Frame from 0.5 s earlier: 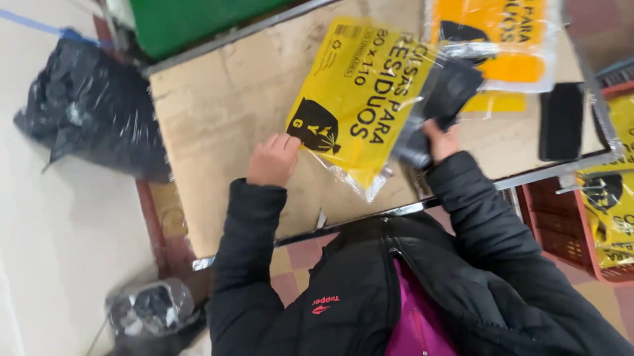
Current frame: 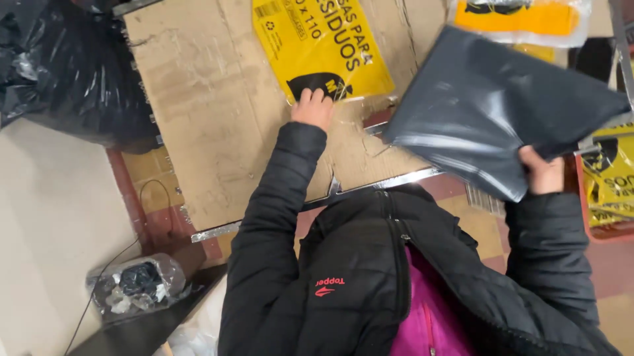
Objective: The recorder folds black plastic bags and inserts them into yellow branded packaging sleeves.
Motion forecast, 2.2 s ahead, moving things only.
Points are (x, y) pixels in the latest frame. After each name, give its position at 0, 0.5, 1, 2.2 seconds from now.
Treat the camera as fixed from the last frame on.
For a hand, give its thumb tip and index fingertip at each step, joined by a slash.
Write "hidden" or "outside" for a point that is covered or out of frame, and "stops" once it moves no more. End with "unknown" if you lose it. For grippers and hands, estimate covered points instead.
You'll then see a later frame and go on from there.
yellow printed packaging sleeve: (322, 44) (313, 35) (300, 16) (388, 93)
folded black plastic bags: (495, 107) (425, 121) (350, 123) hidden
left hand: (331, 110)/(327, 108) (331, 107)/(321, 88) (283, 106)/(276, 88) (345, 168)/(360, 163)
right hand: (520, 149)/(523, 140) (459, 138)/(455, 128) (401, 93)/(397, 97) (432, 141)/(445, 108)

